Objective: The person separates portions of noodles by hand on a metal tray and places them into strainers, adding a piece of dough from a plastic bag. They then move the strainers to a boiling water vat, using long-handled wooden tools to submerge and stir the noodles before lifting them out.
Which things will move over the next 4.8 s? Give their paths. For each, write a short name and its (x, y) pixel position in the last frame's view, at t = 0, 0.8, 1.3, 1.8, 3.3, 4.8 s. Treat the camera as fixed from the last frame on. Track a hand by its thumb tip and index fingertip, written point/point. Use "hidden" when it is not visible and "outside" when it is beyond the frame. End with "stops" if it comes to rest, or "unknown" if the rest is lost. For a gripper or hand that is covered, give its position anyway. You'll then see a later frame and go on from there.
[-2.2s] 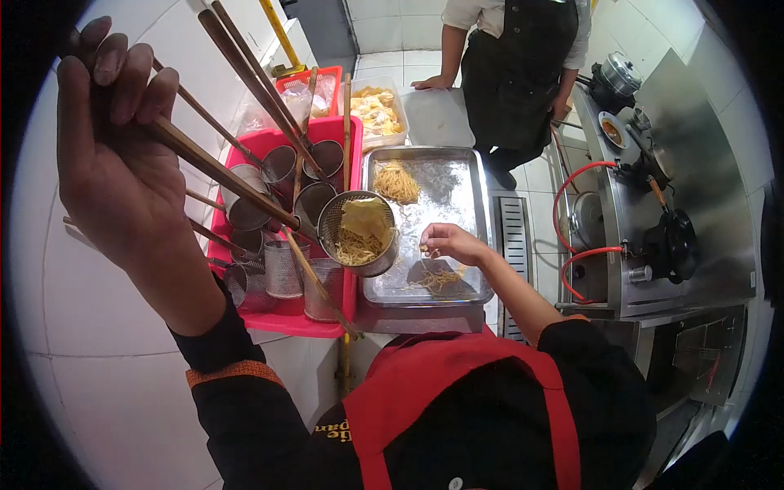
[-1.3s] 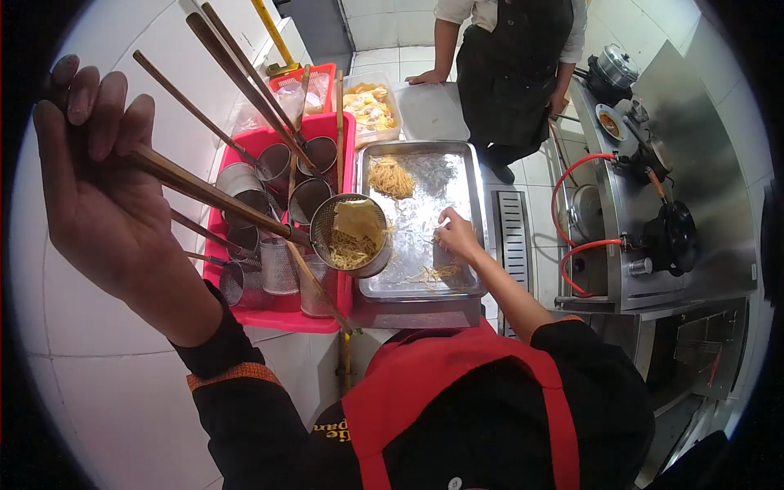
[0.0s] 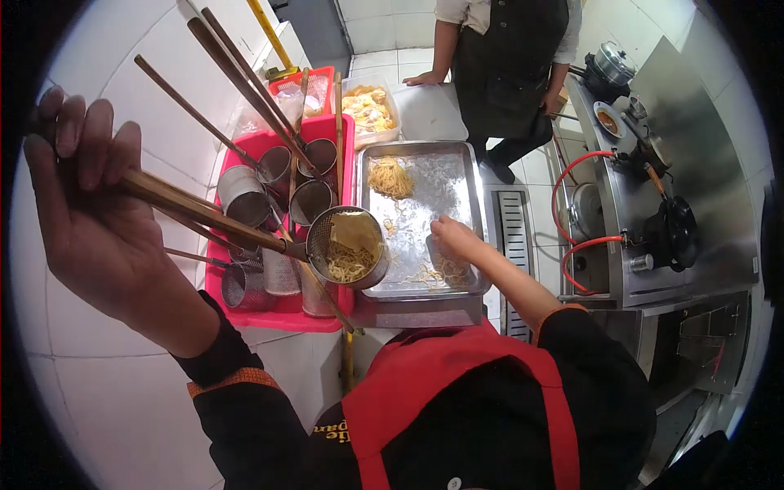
wooden-handled mesh strainer with noodles: (347, 246) (349, 242) (341, 248) (359, 243) (395, 212) outside
loose noodle scraps: (443, 272) (443, 272) (443, 272) (443, 272) (460, 265) hidden
left hand: (41, 150)/(56, 107) (39, 163)/(52, 115) (43, 167)/(48, 127) (52, 157)/(69, 117) (266, 152)/(294, 136) unknown
right hand: (441, 239)/(439, 231) (410, 265)/(400, 255) (395, 278)/(388, 273) (463, 247)/(460, 245) (474, 287)/(458, 281) (420, 382)/(367, 352)

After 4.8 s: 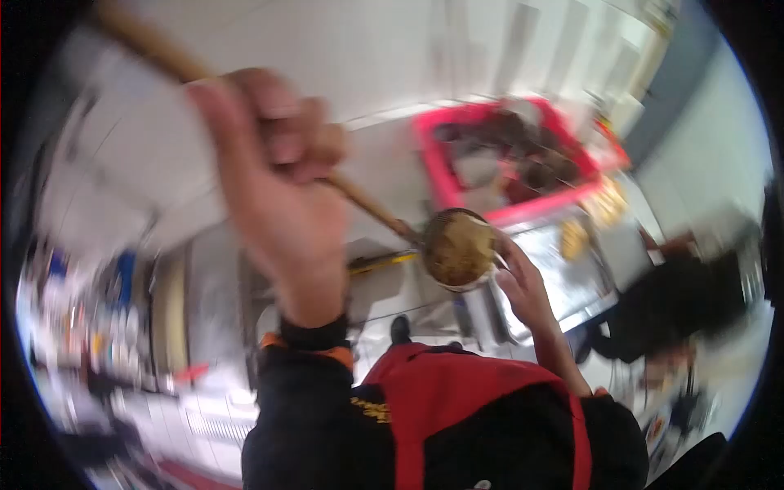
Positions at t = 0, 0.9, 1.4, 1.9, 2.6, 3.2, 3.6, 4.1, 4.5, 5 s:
wooden-handled mesh strainer with noodles: (458, 249) (123, 362) (151, 334) hidden hidden hidden hidden hidden hidden hidden
clear plastic bag of noodles with label: (601, 137) (601, 137) (601, 137) (601, 137) (601, 137) (578, 132) (576, 125) (597, 119) (667, 119) (570, 263)
left hand: (190, 94)/(269, 110) (80, 397)/(86, 389) (109, 334)/(110, 330) unknown
right hand: (497, 273)/(498, 231) (241, 302)/(236, 306) (246, 311)/(241, 313) unknown

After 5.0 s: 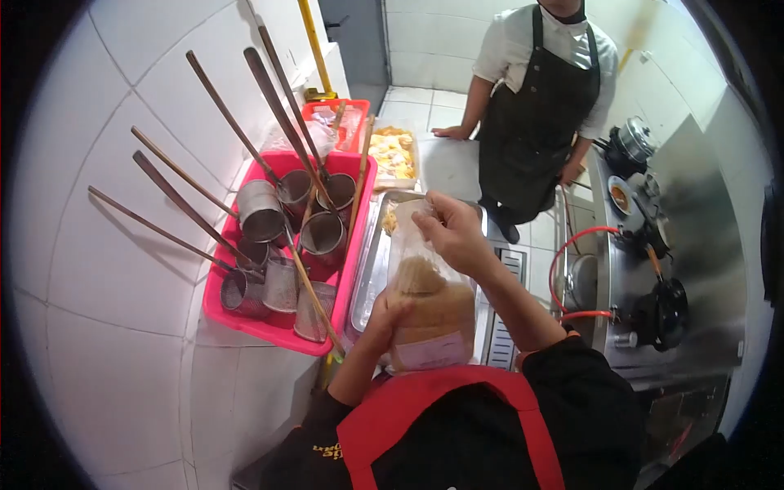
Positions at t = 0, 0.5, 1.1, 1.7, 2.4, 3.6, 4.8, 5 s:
clear plastic bag of noodles with label: (426, 300) (424, 346) (348, 355) (368, 359) (378, 347) (363, 271) stops
bundle of yellow noodles: hidden hidden (393, 311) (427, 298) (437, 287) (436, 302) (422, 305) (423, 307)
left hand: (409, 303)/(417, 280) (407, 319)/(421, 322) (320, 369)/(325, 361) (343, 380)/(347, 370) (349, 366)/(354, 355) (436, 321)/(430, 299) (410, 297)/(406, 290) (402, 293)/(399, 287)
right hand: (417, 216)/(425, 222) (441, 278)/(427, 285) (407, 328)/(402, 299) (434, 275)/(412, 298) (445, 271)/(421, 278) (446, 295)/(439, 299) (441, 302)/(437, 301) (444, 297)/(446, 302)

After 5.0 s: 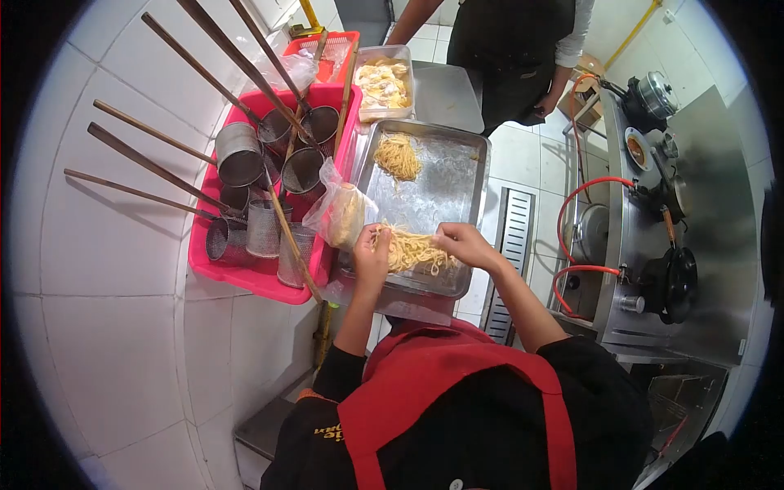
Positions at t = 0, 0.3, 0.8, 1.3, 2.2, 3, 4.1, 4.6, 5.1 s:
bundle of yellow noodles: (412, 250) (412, 237) (413, 247) (399, 236) (410, 254) (406, 238) (413, 246) stops
left hand: (389, 234)/(386, 228) (394, 242)/(389, 224) (383, 229)/(383, 227) (400, 246)/(385, 218) (398, 236)/(393, 233) (377, 219)/(386, 208) (420, 254)/(416, 240) (397, 226)/(406, 210) (392, 260)/(395, 241)
right hand: (436, 239)/(439, 245) (439, 233)/(431, 219) (444, 216)/(448, 225) (429, 254)/(420, 225) (426, 227)/(426, 230) (439, 241)/(440, 232) (403, 238)/(390, 218) (432, 239)/(412, 200) (427, 233)/(428, 225)

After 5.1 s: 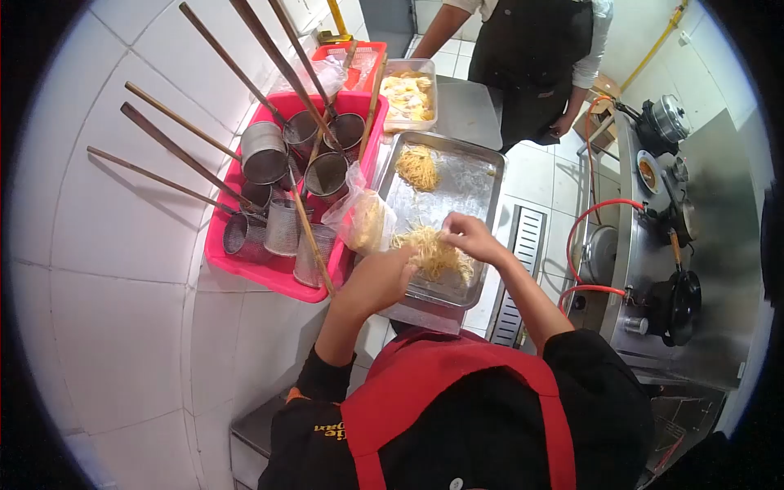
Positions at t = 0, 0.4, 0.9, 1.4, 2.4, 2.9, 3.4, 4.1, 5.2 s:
clear plastic bag of noodles with label: (363, 218) (367, 221) (401, 231) (423, 265) (431, 285) (444, 293) (443, 292) (455, 313) (439, 183)
bundle of yellow noodles: (429, 252) (418, 256) (413, 237) stops
left hand: (410, 265)/(415, 248) (347, 213)/(339, 200) (366, 196)/(374, 198) (400, 251)/(405, 246) (400, 274)/(427, 268) (412, 284)/(436, 277) (419, 285)/(439, 278) (428, 274)/(442, 274) (383, 207)/(382, 195)
right hand: (444, 243)/(445, 235) (440, 249)/(437, 236) (427, 253)/(407, 205) (443, 258)/(436, 246) (447, 263)/(449, 269) (453, 266)/(455, 272) (452, 275)/(448, 262) (452, 267)/(440, 266) (443, 165)/(443, 154)

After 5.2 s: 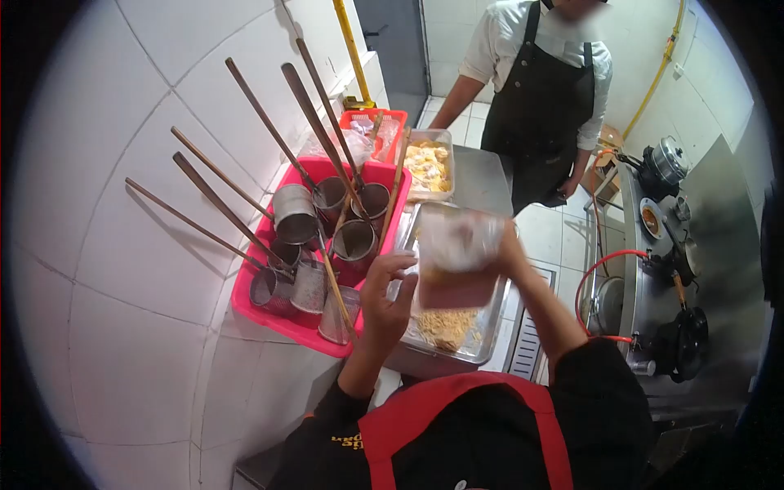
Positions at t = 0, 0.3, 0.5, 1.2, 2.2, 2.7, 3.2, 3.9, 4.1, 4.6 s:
clear plastic bag of noodles with label: (458, 255) (403, 85) (365, 99) (374, 132) stops
bundle of yellow noodles: (446, 325) (446, 325) (446, 325) (445, 304) (405, 307) stops
bundle of yellow noodles: hidden (443, 334) (443, 334) (453, 327) (469, 309) (468, 309) (458, 314) (452, 316) (457, 320) (462, 314)
left hand: (414, 278)/(414, 269) (422, 317)/(425, 309) (423, 322)/(424, 315) (432, 318)/(443, 305) (460, 324)/(458, 298) (461, 313)/(460, 303) (446, 299)/(451, 300) (453, 307)/(452, 301) (449, 311)/(448, 310) (454, 315)/(456, 302)
right hand: (463, 240)/(463, 230) (401, 73)/(399, 68) (365, 84)/(372, 86) (459, 318)/(449, 312) (477, 317)/(478, 296) (480, 301)/(479, 309) (469, 314)/(468, 307) (472, 314)/(474, 304) (482, 308)/(484, 306) (473, 316)/(468, 301)

